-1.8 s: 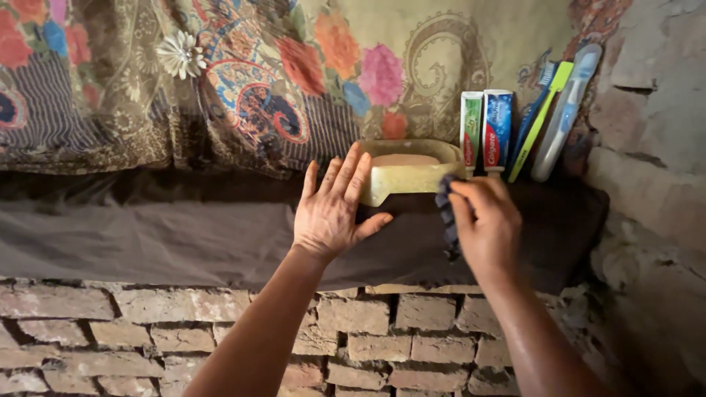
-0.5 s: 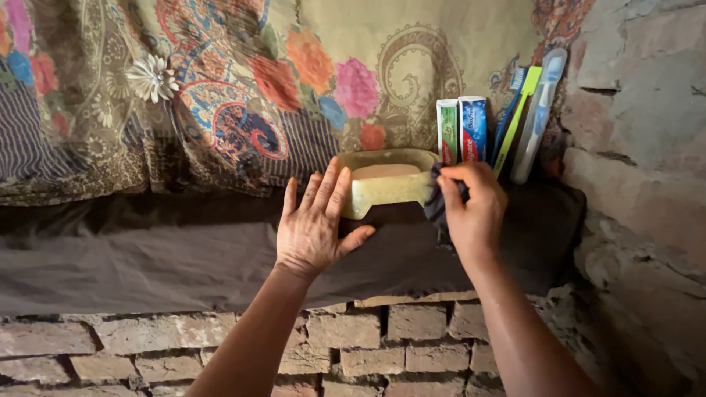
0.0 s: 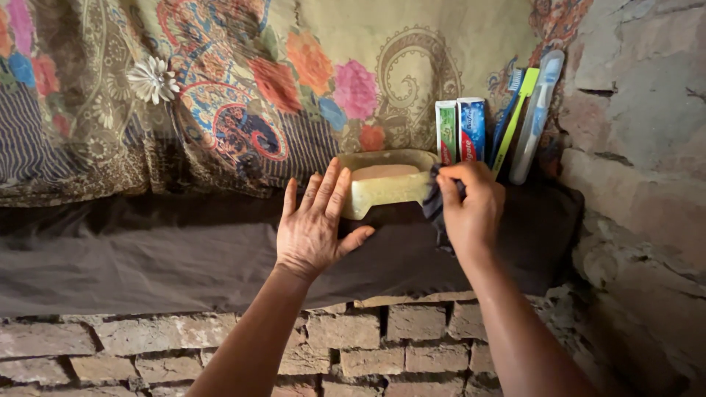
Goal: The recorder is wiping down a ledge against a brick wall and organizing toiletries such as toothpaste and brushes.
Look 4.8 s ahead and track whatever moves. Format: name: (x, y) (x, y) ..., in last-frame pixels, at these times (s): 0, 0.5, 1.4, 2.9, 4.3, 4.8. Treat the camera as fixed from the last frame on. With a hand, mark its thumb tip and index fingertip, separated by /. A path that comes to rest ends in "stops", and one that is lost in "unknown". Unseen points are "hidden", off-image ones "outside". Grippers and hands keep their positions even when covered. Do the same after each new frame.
small dark blue rag: (437, 206) (438, 204) (440, 221) (351, 266) (194, 230) (215, 229)
left hand: (371, 231)/(342, 168) (371, 231)/(342, 168) (373, 232)/(342, 168) (340, 274)/(342, 238) (198, 220)/(209, 205) (232, 204)/(243, 193)
right hand: (439, 174)/(447, 172) (444, 172)/(449, 169) (454, 188)/(451, 178) (361, 249)/(356, 238) (256, 201)/(269, 172) (261, 200)/(278, 170)

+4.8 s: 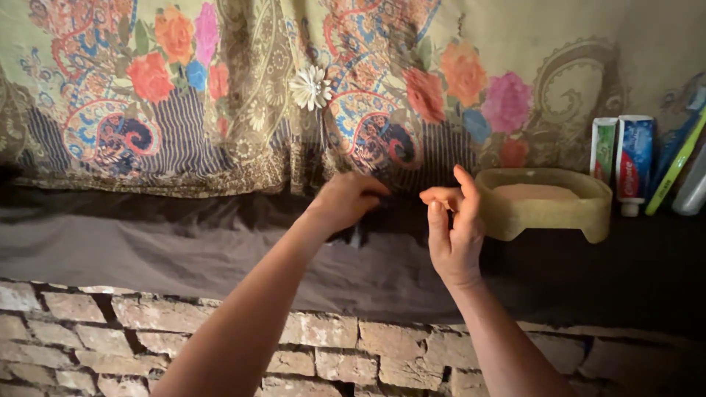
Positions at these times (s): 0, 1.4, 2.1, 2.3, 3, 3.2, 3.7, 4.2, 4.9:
small dark blue rag: (355, 225) (363, 241) (382, 236) (388, 235) (421, 267) (411, 291) (339, 268) (307, 275) (314, 233)
left hand: (375, 201)/(384, 190) (377, 224)/(401, 218) (370, 277)/(396, 265) (371, 268)/(397, 241) (392, 298)/(415, 281) (391, 321)/(414, 310) (311, 297)/(339, 284) (296, 303)/(315, 293) (290, 268)/(311, 251)
right hand: (436, 201)/(457, 169) (441, 200)/(457, 169) (438, 200)/(449, 174) (441, 198)/(454, 170) (442, 197)/(456, 169) (438, 198)/(450, 172) (392, 207)/(396, 184) (335, 192)/(344, 164) (337, 188)/(351, 160)

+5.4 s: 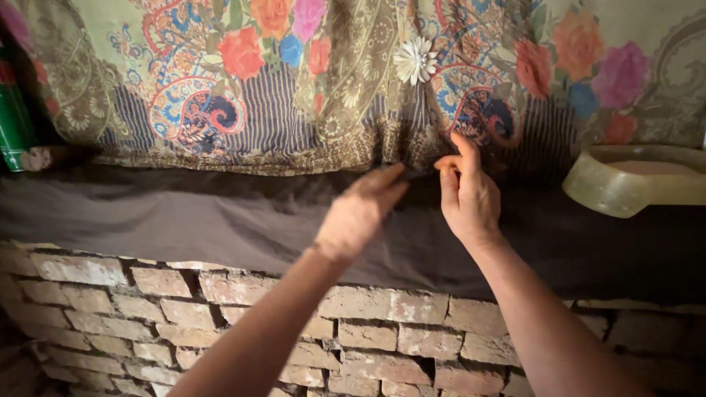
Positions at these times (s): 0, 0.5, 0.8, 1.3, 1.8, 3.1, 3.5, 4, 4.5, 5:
small dark blue rag: (397, 176) (340, 191) (342, 198) (367, 200) (383, 207) (412, 200) (415, 188) (444, 185) (426, 194) (492, 185)
left hand: (378, 204)/(402, 182) (330, 184)/(360, 171) (332, 189)/(366, 183) (360, 193)/(393, 181) (366, 199)/(399, 187) (380, 229)/(410, 202) (399, 181)/(408, 156) (431, 222)/(413, 174) (423, 236)/(415, 184) (422, 236)/(417, 179)
right hand: (445, 165)/(456, 134) (438, 169)/(452, 135) (438, 170)/(453, 136) (439, 170)/(454, 137) (441, 171)/(457, 140) (436, 179)/(443, 146) (415, 203)/(412, 164) (488, 215)/(452, 196) (457, 211)/(428, 190) (514, 208)/(494, 189)

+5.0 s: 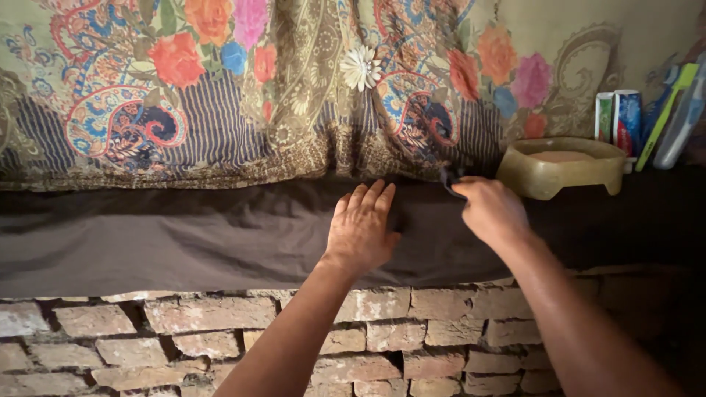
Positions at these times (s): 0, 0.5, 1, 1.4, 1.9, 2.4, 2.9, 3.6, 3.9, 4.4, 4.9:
small dark blue rag: (451, 182) (408, 199) (455, 197) (450, 198) (461, 192) (435, 162) (426, 167) (450, 172) (452, 180) (437, 185) (423, 174)
left hand: (396, 237)/(387, 183) (397, 235)/(383, 177) (385, 191)/(395, 176) (393, 170)/(414, 155) (391, 173)/(415, 157) (393, 174)/(415, 159) (391, 172)/(413, 162) (386, 166)/(392, 149) (402, 200)/(388, 173) (414, 213)/(386, 171) (417, 219)/(385, 169)
right hand: (473, 200)/(454, 186) (411, 195)/(392, 179) (450, 192)/(459, 187) (444, 194)/(443, 178) (464, 181)/(451, 182) (430, 172)/(423, 154) (427, 176)/(417, 161) (449, 177)/(442, 163) (457, 183)/(444, 173) (443, 187)/(433, 174) (429, 177)/(420, 163)

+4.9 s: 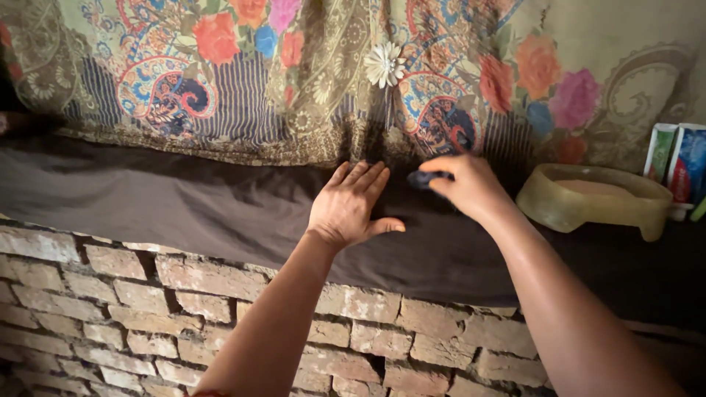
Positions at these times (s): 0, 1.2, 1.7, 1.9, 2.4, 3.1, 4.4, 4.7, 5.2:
small dark blue rag: (426, 180) (424, 196) (425, 210) (430, 204) (424, 207) (330, 168) (335, 165) (338, 166) (326, 165)
left hand: (404, 228)/(382, 167) (406, 227)/(384, 165) (400, 221)/(384, 158) (395, 204)/(379, 150) (390, 198)/(382, 152) (337, 172)/(330, 153) (319, 189)/(333, 170) (319, 190)/(333, 172) (314, 186)/(325, 171)
right hand: (432, 184)/(425, 167) (429, 200)/(421, 186) (434, 213)/(416, 202) (437, 206)/(421, 197) (423, 206)/(413, 191) (364, 167)/(352, 157) (370, 182)/(346, 169) (371, 183)/(348, 170) (347, 185)/(338, 174)

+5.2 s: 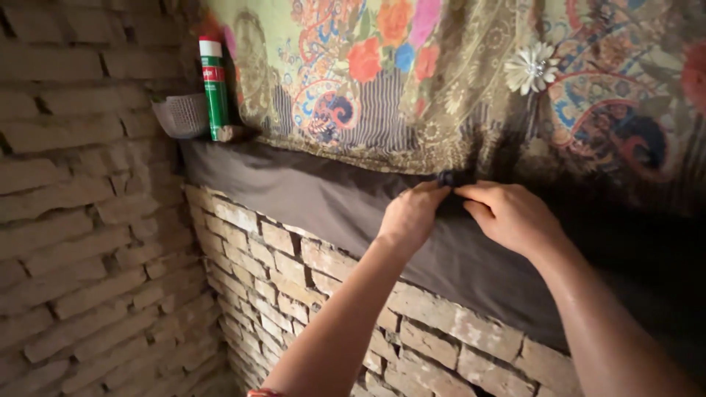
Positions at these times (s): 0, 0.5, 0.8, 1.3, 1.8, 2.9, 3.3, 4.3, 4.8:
small dark blue rag: (448, 180) (404, 163) (395, 170) (389, 185) (379, 179) (343, 160) (319, 154) (355, 177) (345, 218)
left hand: (431, 201)/(447, 187) (389, 187)/(404, 172) (388, 196)/(397, 179) (366, 191)/(387, 181) (360, 184)/(383, 178) (324, 169)/(350, 156) (305, 161)/(324, 151) (327, 183)/(352, 174) (315, 226)/(332, 234)
right hand: (466, 203)/(458, 191) (466, 194)/(460, 179) (396, 182)/(389, 153) (384, 209)/(388, 163) (387, 215)/(387, 167) (393, 228)/(393, 191) (394, 227)/(392, 190) (394, 227)/(394, 191) (396, 230)/(395, 195)

